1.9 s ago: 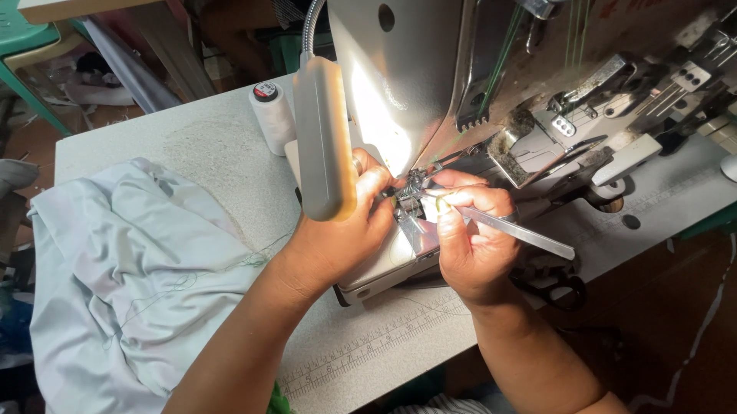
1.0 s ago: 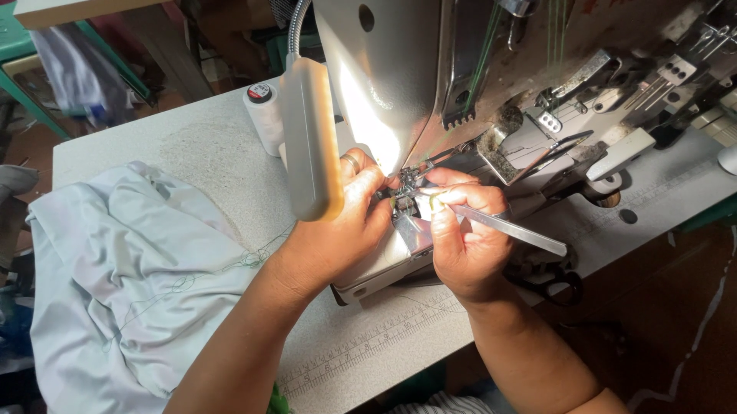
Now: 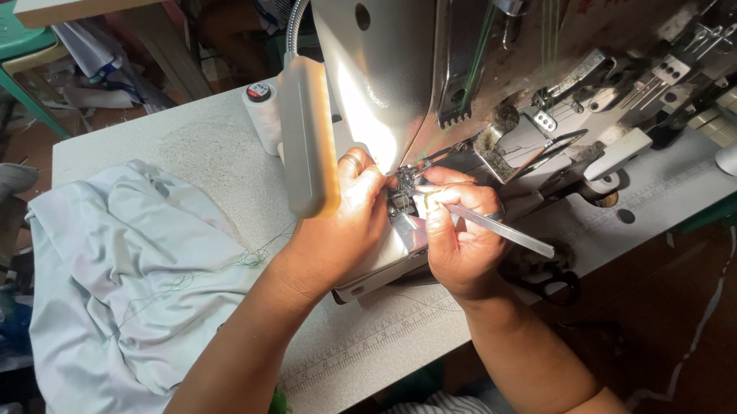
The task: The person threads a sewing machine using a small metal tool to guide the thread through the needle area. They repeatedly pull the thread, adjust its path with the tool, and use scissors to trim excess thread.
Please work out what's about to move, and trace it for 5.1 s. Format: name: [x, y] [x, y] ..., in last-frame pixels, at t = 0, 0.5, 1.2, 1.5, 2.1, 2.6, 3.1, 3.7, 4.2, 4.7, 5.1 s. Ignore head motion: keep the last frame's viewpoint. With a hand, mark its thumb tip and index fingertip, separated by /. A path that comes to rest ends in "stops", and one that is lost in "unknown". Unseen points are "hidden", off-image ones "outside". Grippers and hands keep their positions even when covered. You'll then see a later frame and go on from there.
metal tweezers: [484, 222] [483, 221] [489, 225] [488, 223] [498, 229] [509, 225] [514, 217] [519, 213] [518, 217] [434, 230] [453, 266]
green thread: [396, 189] [398, 186] [397, 189] [395, 190] [397, 192] [395, 193] [396, 194] [360, 203] [352, 204] [386, 198] [397, 219]
left hand: [379, 189]/[386, 188] [389, 182]/[385, 186] [380, 181]/[369, 185] [385, 197]/[384, 191] [381, 199]/[382, 198] [384, 187]/[391, 187] [391, 182]/[379, 188] [319, 217]/[325, 183] [282, 214]/[262, 232] [378, 201]/[370, 197] [375, 228]/[371, 189]
right hand: [434, 196]/[441, 203] [436, 200]/[442, 205] [436, 205]/[447, 211] [436, 205]/[445, 210] [441, 212]/[454, 211] [456, 209]/[467, 206] [466, 205]/[473, 202] [472, 204]/[477, 196] [466, 203]/[474, 199] [422, 210]/[419, 206] [418, 239]/[417, 237]

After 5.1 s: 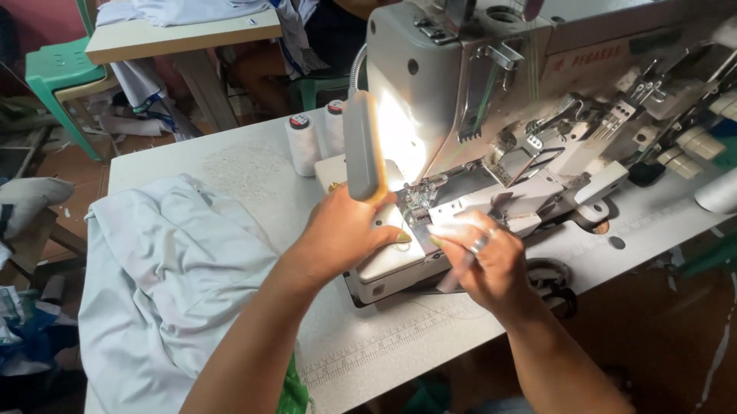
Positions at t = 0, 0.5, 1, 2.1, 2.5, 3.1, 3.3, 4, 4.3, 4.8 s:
metal tweezers: [463, 263] [544, 311] [660, 386] [567, 327] [583, 373] outside [625, 406] [570, 305] [587, 276] [600, 249]
black-handled scissors: [539, 292] [539, 292] [539, 292] [507, 288] [538, 308] [564, 355] [577, 355] [534, 291] [483, 277] [483, 277]
green thread: [417, 223] [454, 276] [494, 281] [439, 286] [439, 290] [443, 303] [446, 303] [451, 257] [456, 246] [460, 231]
left hand: [396, 235]/[393, 202] [306, 192]/[321, 192] [388, 223]/[387, 202] [479, 350]/[481, 356] [440, 327]/[438, 329] [437, 332]/[442, 331] [447, 341]/[443, 334] [461, 337]/[459, 342] [498, 313]/[499, 309] [468, 253]/[478, 240]
right hand: [434, 240]/[433, 239] [496, 304]/[486, 305] [596, 393]/[588, 402] [582, 315]/[540, 286] [601, 348]/[551, 308] [601, 393]/[582, 349] [616, 383]/[583, 342] [594, 300]/[532, 283] [577, 284]/[557, 231] [561, 270]/[580, 235]

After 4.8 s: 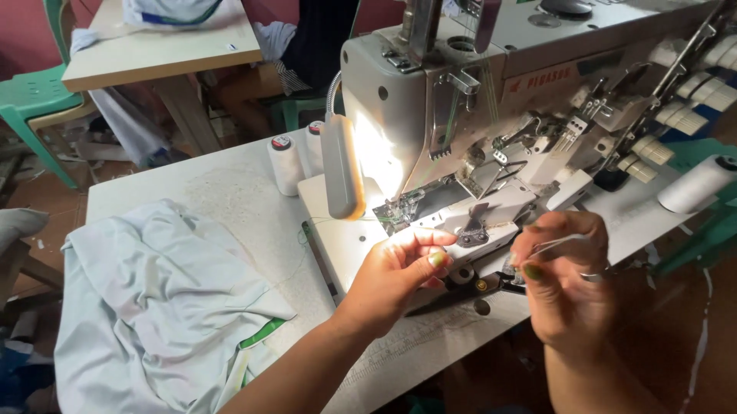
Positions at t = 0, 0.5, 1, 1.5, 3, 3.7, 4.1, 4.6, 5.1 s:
metal tweezers: [557, 243] [515, 277] [506, 273] [490, 229] [473, 241] [460, 245] stops
green thread: [435, 236] [427, 227] [424, 226] [405, 216] [392, 215] stops
left hand: [443, 255]/[453, 243] [435, 246]/[438, 232] [432, 243]/[436, 228] [385, 231]/[386, 241] [366, 213]/[368, 200] [371, 209]/[366, 217] [373, 208]/[368, 216] [372, 208]/[368, 216] [381, 224]/[373, 225]
right hand: [526, 264]/[540, 231] [472, 261]/[490, 259] [472, 259]/[478, 257] [440, 222]/[450, 223] [433, 228]/[437, 230] [422, 227]/[427, 233] [422, 229]/[426, 234] [420, 229]/[424, 235] [425, 229]/[430, 232]

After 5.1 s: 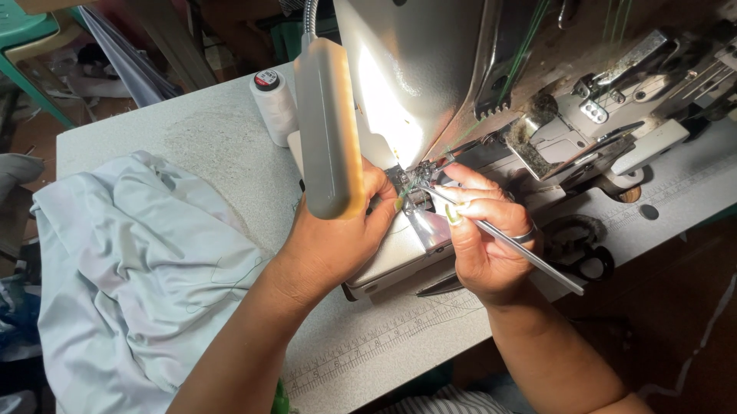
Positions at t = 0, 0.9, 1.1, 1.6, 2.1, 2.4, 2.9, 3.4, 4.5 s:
metal tweezers: [503, 237] [494, 241] [495, 241] [482, 251] [488, 247] [498, 244] [490, 251] [490, 248] [502, 256]
left hand: [394, 197]/[383, 199] [381, 191]/[395, 187] [382, 186]/[398, 187] [380, 187]/[392, 190] [379, 190]/[389, 187] [372, 187]/[380, 183] [383, 193]/[396, 189] [379, 176]/[380, 182] [380, 195]/[375, 218]
right hand: [454, 211]/[461, 215] [445, 211]/[451, 217] [446, 209]/[452, 215] [434, 213]/[440, 219] [439, 209]/[444, 217] [451, 216]/[457, 221] [439, 214]/[448, 222] [441, 215]/[448, 219] [458, 230]/[466, 228]

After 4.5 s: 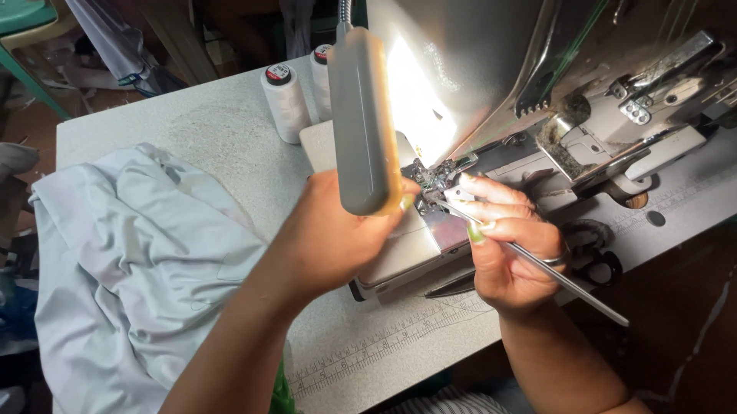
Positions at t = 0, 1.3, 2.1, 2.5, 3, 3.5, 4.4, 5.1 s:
metal tweezers: [530, 258] [528, 242] [525, 243] [521, 242] [527, 241] [527, 238] [531, 238] [542, 247]
left hand: [404, 193]/[397, 216] [398, 182]/[390, 188] [401, 182]/[392, 186] [401, 185]/[392, 184] [403, 179]/[391, 189] [403, 177]/[394, 189] [402, 177]/[394, 188] [405, 203]/[416, 197]
right hand: [483, 230]/[492, 228] [479, 214]/[487, 211] [478, 215]/[484, 210] [475, 212]/[482, 211] [477, 212]/[485, 209] [477, 207]/[482, 204] [478, 210]/[488, 209] [476, 225]/[490, 228]

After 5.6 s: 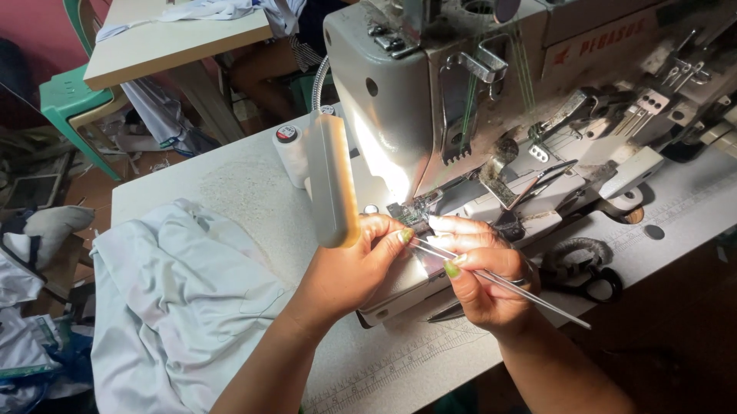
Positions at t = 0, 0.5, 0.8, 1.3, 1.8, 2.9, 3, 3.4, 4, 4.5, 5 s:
metal tweezers: [501, 282] [501, 262] [496, 258] [494, 253] [493, 250] [491, 251] [491, 251] [492, 253] stops
green thread: [411, 236] [375, 224] [381, 224] [407, 220] [405, 213] [406, 215] [405, 215] [407, 216] [416, 217] [415, 218] [401, 209]
left hand: [402, 233]/[407, 253] [296, 190]/[336, 244] [346, 224]/[359, 236] [389, 216]/[377, 228] [386, 212]/[384, 209] [385, 214]/[399, 206] [387, 213]/[399, 210] [397, 214]/[395, 219] [391, 212]/[402, 214] [391, 215]/[403, 212] [384, 196]/[390, 192]
right hand: [443, 263]/[456, 266] [457, 243]/[460, 242] [453, 242]/[455, 235] [451, 236]/[456, 230] [450, 232]/[455, 226] [451, 231]/[454, 228] [449, 231]/[453, 228] [449, 233]/[454, 228] [453, 235]/[457, 232] stops

